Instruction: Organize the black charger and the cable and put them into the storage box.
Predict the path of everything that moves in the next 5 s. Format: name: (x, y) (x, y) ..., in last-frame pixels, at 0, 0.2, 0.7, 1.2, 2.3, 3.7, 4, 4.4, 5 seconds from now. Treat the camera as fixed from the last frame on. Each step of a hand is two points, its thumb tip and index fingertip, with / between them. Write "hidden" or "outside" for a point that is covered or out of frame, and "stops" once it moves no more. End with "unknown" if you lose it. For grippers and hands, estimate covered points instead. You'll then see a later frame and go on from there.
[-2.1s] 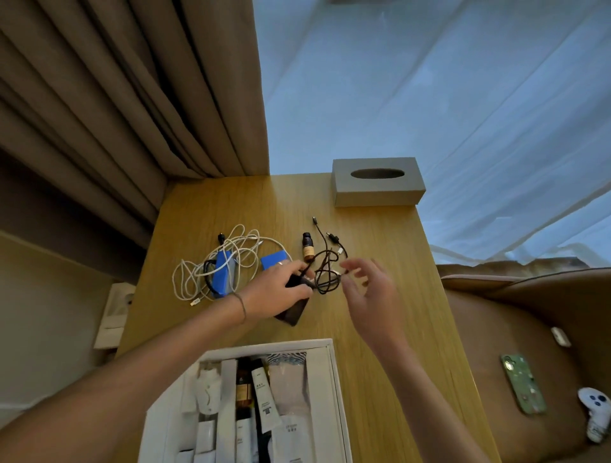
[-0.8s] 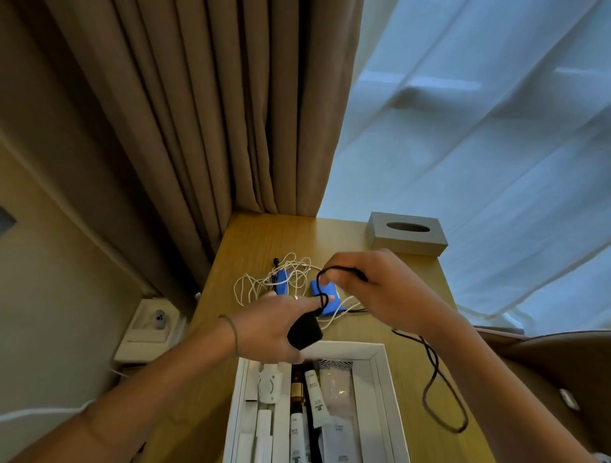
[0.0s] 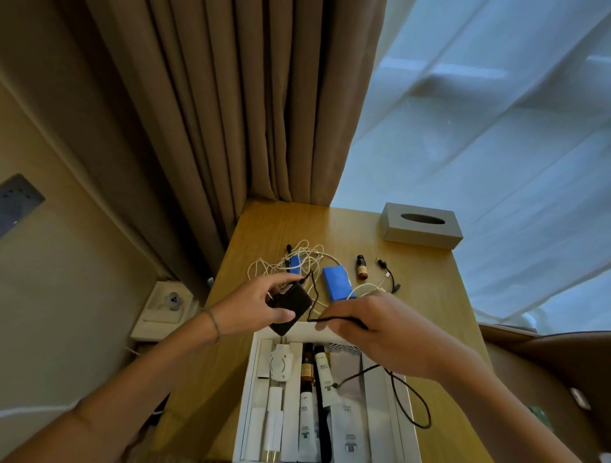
black charger with cable: (290, 306) (292, 298) (289, 303) (316, 351) (286, 281) (298, 352) (292, 322) (309, 334) (338, 387)
left hand: (295, 312)/(303, 273) (292, 301)/(303, 287) (297, 297)/(298, 287) (315, 351)/(327, 305) (283, 287)/(281, 246) (293, 352)/(302, 323) (287, 324)/(278, 309) (313, 345)/(294, 339) (320, 388)/(322, 396)
right hand: (330, 320)/(315, 324) (341, 313)/(324, 316) (327, 352)/(315, 358) (318, 297)/(329, 300) (305, 316)/(309, 340) (316, 315)/(318, 327) (308, 336)/(302, 338) (318, 354)/(308, 336) (322, 405)/(333, 384)

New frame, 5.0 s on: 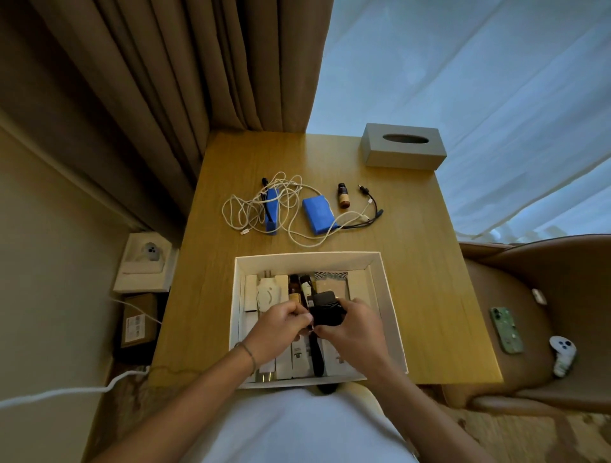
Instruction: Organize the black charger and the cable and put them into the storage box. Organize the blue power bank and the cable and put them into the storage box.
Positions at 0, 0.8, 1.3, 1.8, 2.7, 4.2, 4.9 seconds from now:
black charger with cable: (326, 310) (333, 333) (340, 341) stops
small brown bottle: (343, 196) (343, 196) (343, 196) (343, 196) (347, 193) (273, 261) (315, 350)
blue power bank with black cable: (319, 214) (319, 214) (319, 214) (319, 214) (319, 214) (327, 185) (350, 189)
left hand: (308, 313)/(310, 320) (292, 319)/(298, 320) (305, 279)/(312, 280) (326, 210)/(335, 209) (352, 191)/(343, 180) (279, 253)/(278, 236) (327, 341)/(317, 323)
right hand: (311, 328)/(321, 308) (338, 335)/(346, 320) (340, 275)/(347, 274) (385, 208)/(379, 213) (372, 207)/(367, 208) (316, 194)/(330, 164) (339, 203)/(370, 142)

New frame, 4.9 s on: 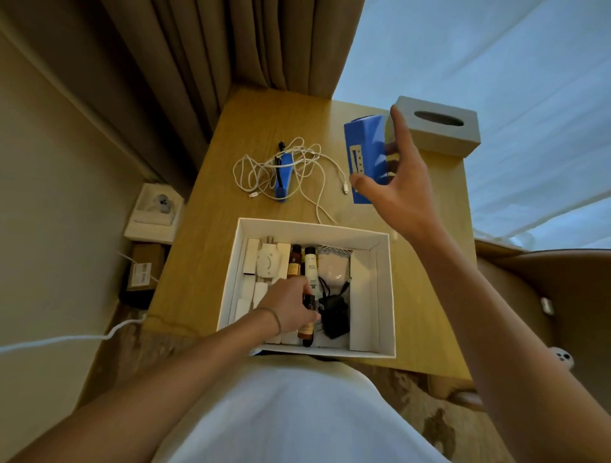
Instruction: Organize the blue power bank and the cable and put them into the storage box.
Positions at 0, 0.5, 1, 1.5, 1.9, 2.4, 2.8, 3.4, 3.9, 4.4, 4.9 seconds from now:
blue power bank with black cable: (367, 159) (328, 198) (298, 183) (299, 125) (319, 196) (331, 253) (336, 256) (348, 259) stops
left hand: (320, 314)/(312, 295) (282, 219)/(292, 234) (300, 196)/(304, 158) (340, 218)/(347, 187) (311, 257)/(302, 281) (314, 291)/(310, 297) (318, 279)/(313, 280) (324, 279)/(331, 268) (326, 285)/(327, 271) (298, 197)/(302, 200) (300, 184)/(282, 189)
right hand: (353, 173)/(397, 110) (327, 229)/(330, 163) (301, 182)/(301, 157) (318, 128)/(310, 106) (343, 191)/(334, 188) (346, 259)/(339, 263) (346, 277)/(345, 267) (339, 285)/(332, 275) (342, 264)/(336, 262) (351, 208)/(338, 201) (339, 196)/(328, 190)

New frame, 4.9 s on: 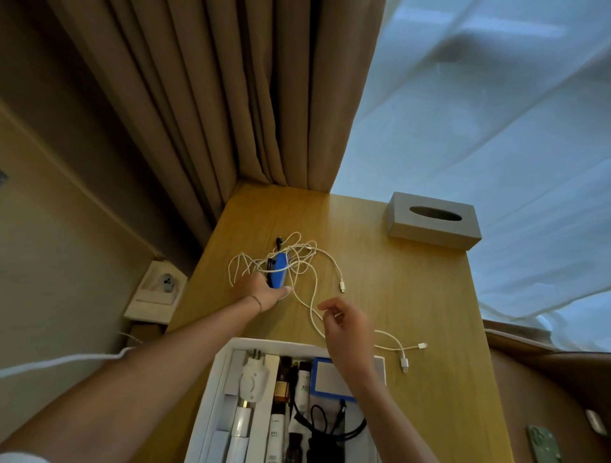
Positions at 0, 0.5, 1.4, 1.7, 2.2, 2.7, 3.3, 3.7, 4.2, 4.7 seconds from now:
blue power bank with black cable: (278, 270) (271, 279) (264, 277) (251, 293) (251, 283) (249, 319) (275, 448) outside outside (256, 458)
left hand: (291, 288)/(273, 293) (272, 267)/(262, 268) (255, 250)/(244, 259) (253, 257)/(251, 258) (225, 252)/(233, 255) (239, 287)/(244, 268) (279, 435)/(299, 393) (261, 461)/(282, 417) (253, 458)/(262, 424) (280, 358)/(275, 363)
right hand: (328, 312)/(316, 306) (323, 311)/(313, 306) (272, 310)/(273, 318) (299, 273)/(298, 260) (284, 262)/(272, 273) (260, 294)/(257, 285) (292, 443)/(301, 426) outside/(287, 459) (260, 455)/(273, 445) (302, 338)/(293, 340)

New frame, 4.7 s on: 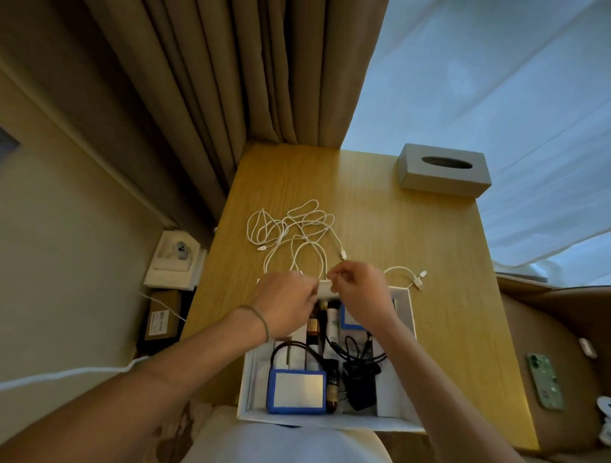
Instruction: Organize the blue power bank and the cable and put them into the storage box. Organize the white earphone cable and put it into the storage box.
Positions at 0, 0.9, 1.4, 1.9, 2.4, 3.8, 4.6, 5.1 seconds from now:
white cable: (300, 248) (323, 248) (313, 228) (257, 165) (283, 223) (302, 232) (270, 217) (270, 230)
left hand: (317, 291)/(312, 297) (324, 253)/(324, 259) (315, 198)/(320, 205) (236, 121)/(251, 127) (282, 178)/(297, 180) (310, 225)/(303, 259) (257, 179)/(294, 210) (261, 170)/(276, 207)
right hand: (334, 274)/(327, 276) (360, 253)/(350, 252) (334, 226)/(338, 196) (263, 204)/(259, 209) (298, 221)/(302, 243) (303, 225)/(304, 247) (295, 238)/(290, 253) (287, 262)/(276, 277)

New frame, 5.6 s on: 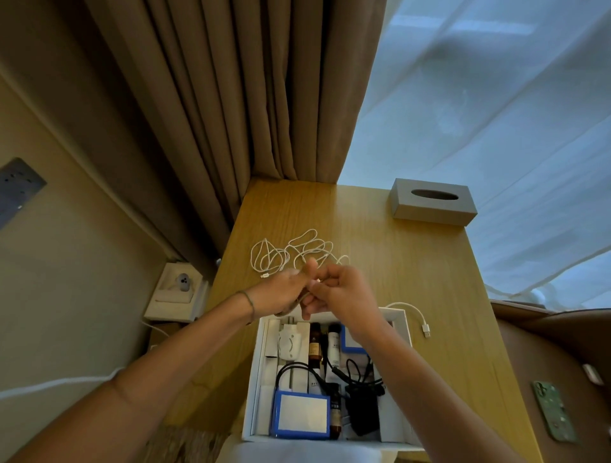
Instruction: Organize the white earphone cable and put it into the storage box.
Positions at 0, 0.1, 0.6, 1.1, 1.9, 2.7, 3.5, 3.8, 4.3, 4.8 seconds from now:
white cable: (298, 296) (308, 291) (322, 342) (328, 381) (328, 386) (308, 370) stops
white cable: (339, 261) (339, 261) (339, 261) (339, 261) (339, 261) (351, 277) (364, 239) (355, 218) (307, 194) (329, 257)
left hand: (319, 262)/(307, 299) (334, 306)/(318, 312) (323, 343)/(326, 340) (344, 390)/(325, 364) (334, 391)/(332, 362) (341, 253)/(343, 256) (352, 233)/(359, 238) (351, 195)/(364, 208) (284, 141)/(296, 148) (340, 238)/(326, 215)
right hand: (308, 283)/(307, 285) (308, 292)/(315, 294) (349, 329)/(346, 332) (359, 365)/(352, 366) (349, 358)/(342, 359) (377, 269)/(370, 266) (337, 271)/(362, 227) (324, 248)/(337, 226) (323, 244)/(318, 259) (345, 264)/(346, 269)

